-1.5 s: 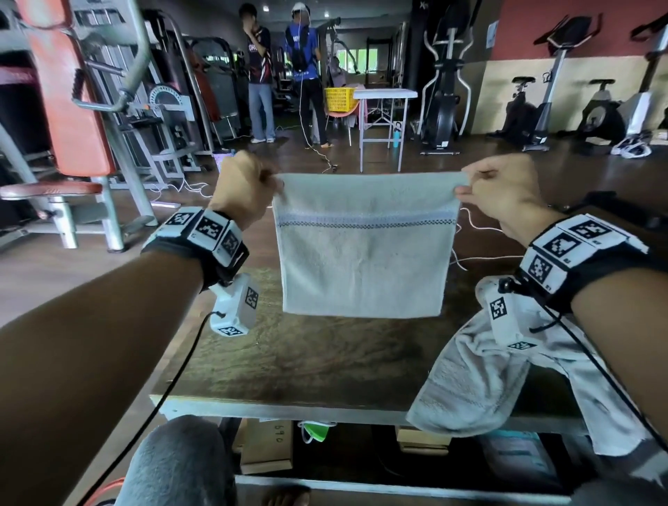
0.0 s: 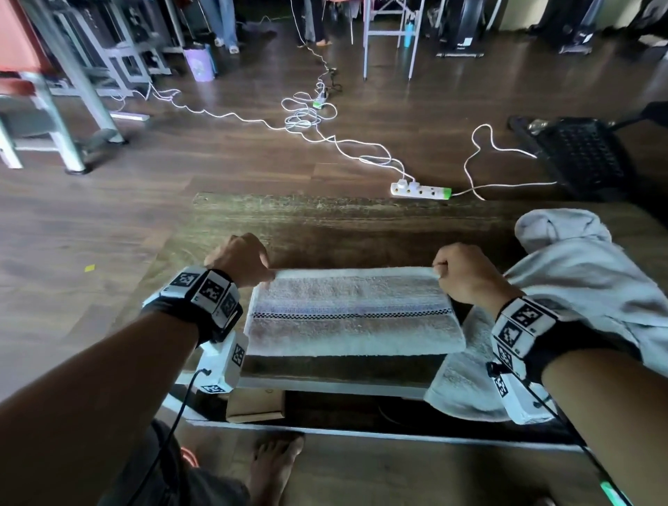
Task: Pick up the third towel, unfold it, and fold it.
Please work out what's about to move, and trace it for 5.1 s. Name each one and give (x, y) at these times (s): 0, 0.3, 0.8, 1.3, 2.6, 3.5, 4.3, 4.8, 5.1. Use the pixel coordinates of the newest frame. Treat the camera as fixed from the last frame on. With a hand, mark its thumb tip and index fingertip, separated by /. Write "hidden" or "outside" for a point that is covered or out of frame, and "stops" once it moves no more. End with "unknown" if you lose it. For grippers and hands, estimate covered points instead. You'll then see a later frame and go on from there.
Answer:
white towel with checkered stripe: (353, 311) (351, 312) (360, 226) (362, 316) (352, 328) (352, 328) (343, 323) (360, 349) (377, 351)
left hand: (272, 277)/(269, 273) (272, 275)/(266, 270) (254, 210)/(242, 207) (261, 312)/(237, 322) (351, 315)/(347, 291) (322, 324)/(313, 285) (310, 335)/(282, 307) (311, 346)/(306, 324) (326, 342)/(349, 348)
right hand: (441, 270)/(436, 278) (430, 274)/(429, 278) (477, 211)/(475, 207) (475, 339)/(478, 342) (371, 328)/(365, 299) (369, 329)/(396, 283) (384, 357)/(379, 319) (390, 431)/(371, 357) (383, 425)/(371, 353)

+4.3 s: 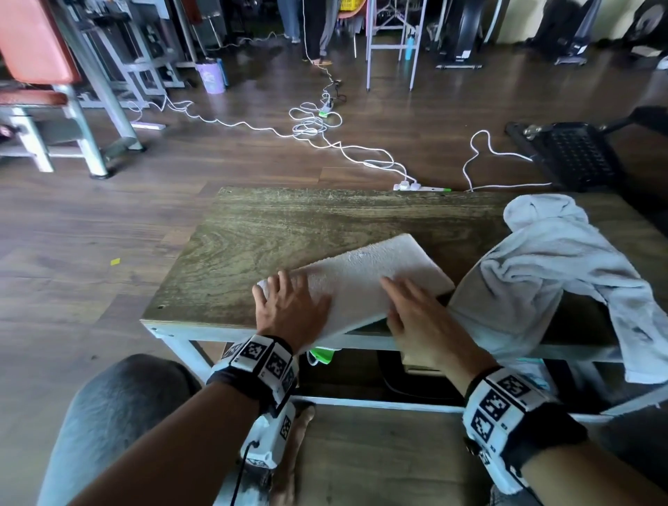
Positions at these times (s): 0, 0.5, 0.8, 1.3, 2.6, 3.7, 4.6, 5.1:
white towel with checkered stripe: (355, 285) (370, 304) (386, 302) (397, 281) (379, 286) (348, 275) stops
left hand: (327, 296)/(302, 275) (329, 300)/(324, 284) (342, 293)/(361, 297) (345, 274)/(340, 281) (358, 253)/(343, 259) (374, 310)/(368, 305) (370, 290)/(369, 306) (364, 300)/(347, 258)
right hand: (389, 312)/(385, 282) (395, 374)/(379, 311) (389, 369)/(379, 308) (403, 301)/(392, 297) (403, 278)/(421, 289) (390, 313)/(383, 305) (390, 323)/(366, 291) (358, 265)/(361, 262)

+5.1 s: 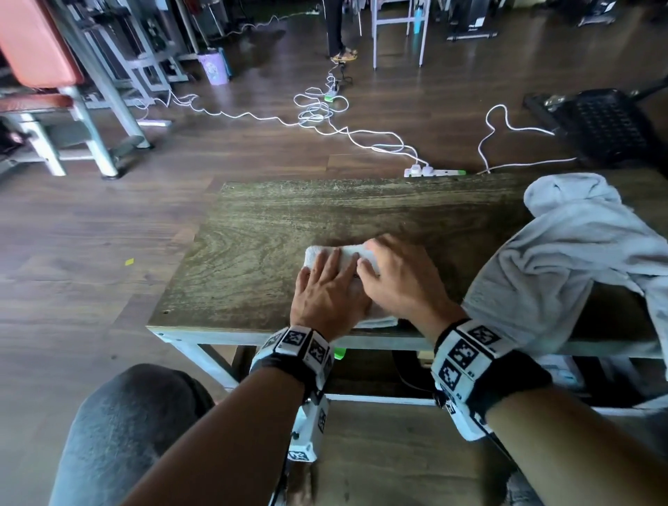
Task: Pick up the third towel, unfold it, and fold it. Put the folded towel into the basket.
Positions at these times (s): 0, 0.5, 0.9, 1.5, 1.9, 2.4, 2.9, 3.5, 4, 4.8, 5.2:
white towel with checkered stripe: (353, 273) (337, 280) (337, 280) (337, 280) (339, 292) (344, 308) (352, 320) (201, 389) (52, 500) outside outside
left hand: (372, 297)/(353, 253) (345, 277)/(342, 251) (329, 279)/(324, 251) (313, 284)/(304, 250) (327, 279)/(307, 262) (329, 294)/(304, 287) (336, 252)/(335, 246) (196, 289)/(194, 285) (61, 475)/(77, 475) outside outside
right hand: (364, 262)/(367, 258) (345, 271)/(354, 245) (351, 273)/(368, 243) (354, 272)/(381, 240) (354, 283)/(397, 255) (352, 301)/(394, 269) (392, 276)/(391, 272) (298, 284)/(299, 283) (135, 409)/(142, 377) outside outside

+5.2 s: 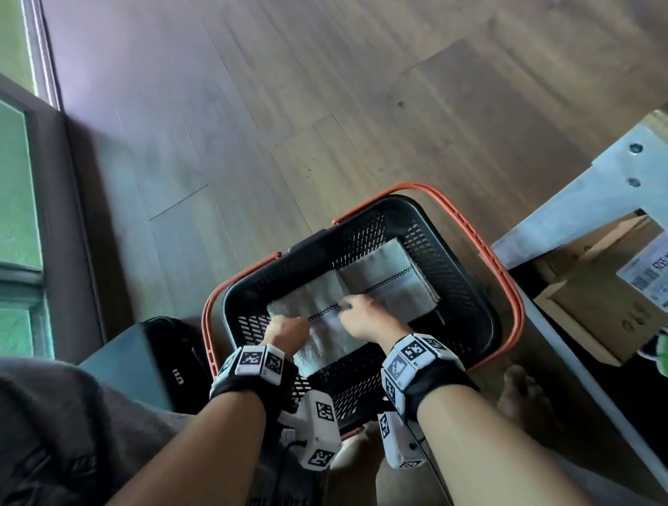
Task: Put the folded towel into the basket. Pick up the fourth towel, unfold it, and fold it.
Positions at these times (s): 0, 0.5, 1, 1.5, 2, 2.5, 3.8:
white towel with checkered stripe: (318, 326) (336, 327) hidden hidden hidden hidden hidden
left hand: (300, 322)/(302, 327) (323, 285)/(324, 291) outside unknown
right hand: (343, 315)/(341, 301) (355, 296)/(351, 291) outside unknown

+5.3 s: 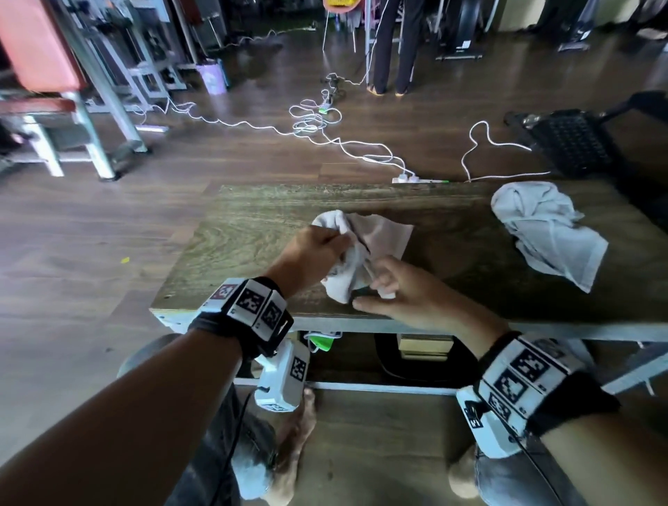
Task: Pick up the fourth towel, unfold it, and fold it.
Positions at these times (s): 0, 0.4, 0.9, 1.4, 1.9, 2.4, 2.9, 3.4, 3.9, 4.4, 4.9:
white towel with checkered stripe: (360, 250) (372, 253) (378, 255) (404, 268) (401, 282) (402, 281) (377, 280) (386, 285) (378, 172) (367, 125) (370, 131)
left hand: (351, 236)/(347, 259) (366, 217)/(365, 234) (348, 225)/(360, 221) (400, 277)/(400, 266) (393, 263)/(391, 255) (390, 272)/(390, 269) (315, 243)/(316, 240) (352, 268)/(349, 270) (360, 153)/(352, 161) (304, 87)/(305, 98) (300, 90)/(299, 101)
right hand: (357, 304)/(366, 275) (391, 272)/(391, 278) (397, 267)/(398, 276) (400, 286)/(401, 257) (406, 259)/(417, 290) (408, 260)/(415, 276) (445, 275)/(448, 280) (435, 272)/(430, 272) (410, 154)/(407, 158) (442, 84)/(443, 90) (451, 95)/(450, 98)

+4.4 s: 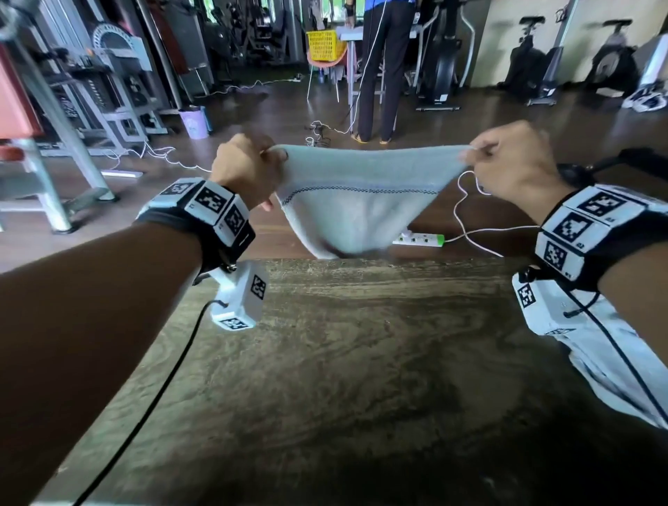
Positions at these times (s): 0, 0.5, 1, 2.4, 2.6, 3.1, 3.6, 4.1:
white towel with checkered stripe: (363, 196) (368, 208) (390, 316) (397, 371) (392, 361) (391, 369) (404, 365) (416, 392)
left hand: (279, 153)/(282, 167) (274, 159)/(272, 173) (250, 297)/(241, 314) (298, 263)/(299, 273) (316, 263)/(308, 266) (316, 285)/(313, 279) (303, 306)/(303, 291) (289, 327)/(265, 314)
right hand: (461, 152)/(463, 159) (479, 169)/(479, 174) (547, 319)/(549, 331) (483, 273)/(484, 281) (465, 274)/(470, 282) (455, 291)/(457, 291) (512, 307)/(510, 302) (572, 320)/(578, 308)

